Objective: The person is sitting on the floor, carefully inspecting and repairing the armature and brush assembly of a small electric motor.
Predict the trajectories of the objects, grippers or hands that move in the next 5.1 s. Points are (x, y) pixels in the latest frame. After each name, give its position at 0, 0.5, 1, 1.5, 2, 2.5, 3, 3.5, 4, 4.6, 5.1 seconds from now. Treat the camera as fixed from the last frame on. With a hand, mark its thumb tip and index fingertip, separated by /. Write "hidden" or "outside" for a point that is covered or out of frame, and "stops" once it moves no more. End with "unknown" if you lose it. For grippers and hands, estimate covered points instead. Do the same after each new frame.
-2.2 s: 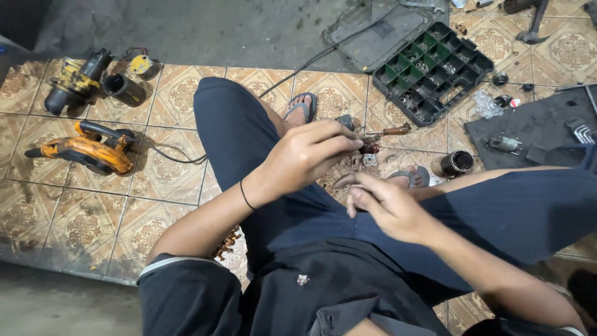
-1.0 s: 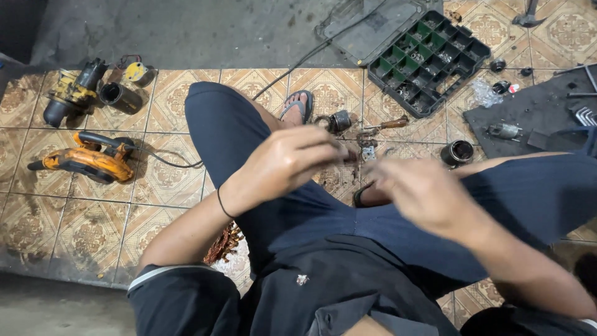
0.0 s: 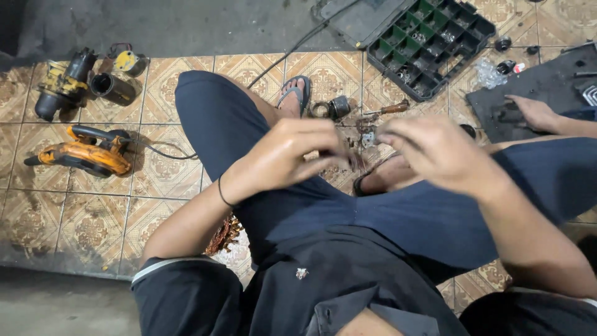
copper-wound motor armature: (353, 159) (353, 161) (359, 170) (361, 170) (311, 175) (327, 172) (340, 162) (351, 145) (337, 145) (350, 136) (363, 255)
left hand: (344, 160)/(340, 154) (344, 156)/(339, 152) (348, 165)/(345, 162) (348, 168)/(344, 165) (287, 190)/(283, 177) (321, 170)/(316, 159) (328, 170)/(332, 159) (341, 150)/(341, 153) (312, 157)/(306, 147) (331, 147)/(333, 142) (338, 258)/(335, 252)
right hand: (389, 144)/(378, 141) (381, 150)/(366, 141) (385, 145)/(379, 142) (381, 147)/(372, 151) (317, 226)/(301, 204) (343, 173)/(333, 171) (343, 175)/(332, 168) (365, 174)/(349, 165) (331, 197)/(324, 198) (336, 197)/(328, 184) (389, 259)/(387, 251)

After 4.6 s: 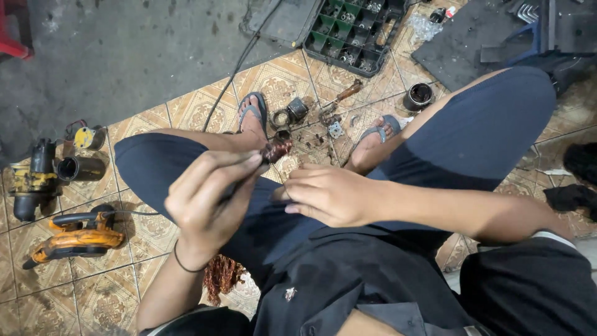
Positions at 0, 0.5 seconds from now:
copper-wound motor armature: (275, 149) (299, 273)
left hand: (262, 165)/(257, 162) (275, 284)/(276, 277)
right hand: (294, 206)/(283, 196) (323, 271)/(318, 264)

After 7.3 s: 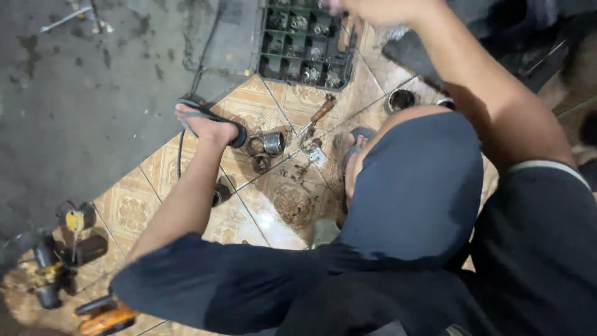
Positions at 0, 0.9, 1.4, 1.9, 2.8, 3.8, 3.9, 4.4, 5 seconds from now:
copper-wound motor armature: hidden (223, 136) (248, 190) (205, 249) (263, 224) (262, 257) (263, 246) (281, 177) (234, 228)
left hand: (180, 103)/(204, 93) (209, 170)/(208, 157) (232, 215)/(217, 218) (208, 246)/(192, 258) (214, 304)/(199, 303) (234, 298)/(216, 302) (236, 288)/(217, 296) (113, 278)/(39, 223) (244, 268)/(212, 248)

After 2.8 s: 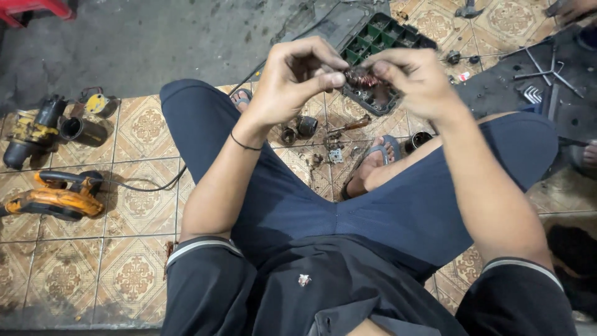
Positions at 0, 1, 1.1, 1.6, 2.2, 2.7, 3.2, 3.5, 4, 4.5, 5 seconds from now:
copper-wound motor armature: (362, 78) (358, 88) (359, 85) (368, 74) (349, 72) (356, 72) (347, 70) (354, 71) (350, 75) (339, 74) (334, 86)
left hand: (343, 80)/(342, 70) (345, 90)/(341, 83) (344, 90)/(341, 82) (297, 44)/(306, 0) (353, 83)/(354, 60) (351, 84)/(357, 58) (340, 66)/(352, 45) (341, 70)/(362, 60) (353, 92)/(354, 66) (348, 87)/(353, 66) (346, 97)/(350, 77)
right hand: (374, 72)/(361, 72) (370, 79)/(365, 66) (366, 80)/(356, 74) (376, 68)/(366, 64) (364, 78)/(358, 65) (363, 88)/(370, 66) (375, 76)/(376, 59) (368, 78)/(363, 55) (371, 86)/(371, 70) (367, 99)/(363, 92) (374, 92)/(373, 89)

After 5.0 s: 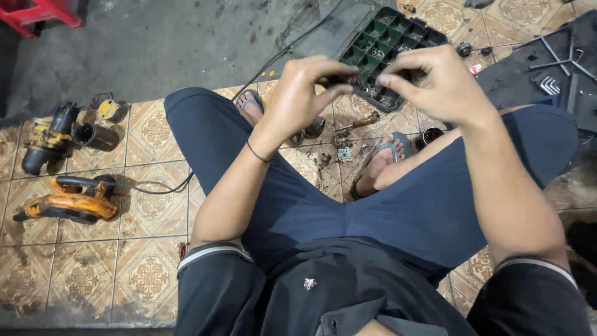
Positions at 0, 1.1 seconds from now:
copper-wound motor armature: (341, 79) (355, 72)
left hand: (353, 91)/(358, 70) (357, 79)/(361, 61)
right hand: (382, 85)/(381, 82) (370, 91)/(365, 95)

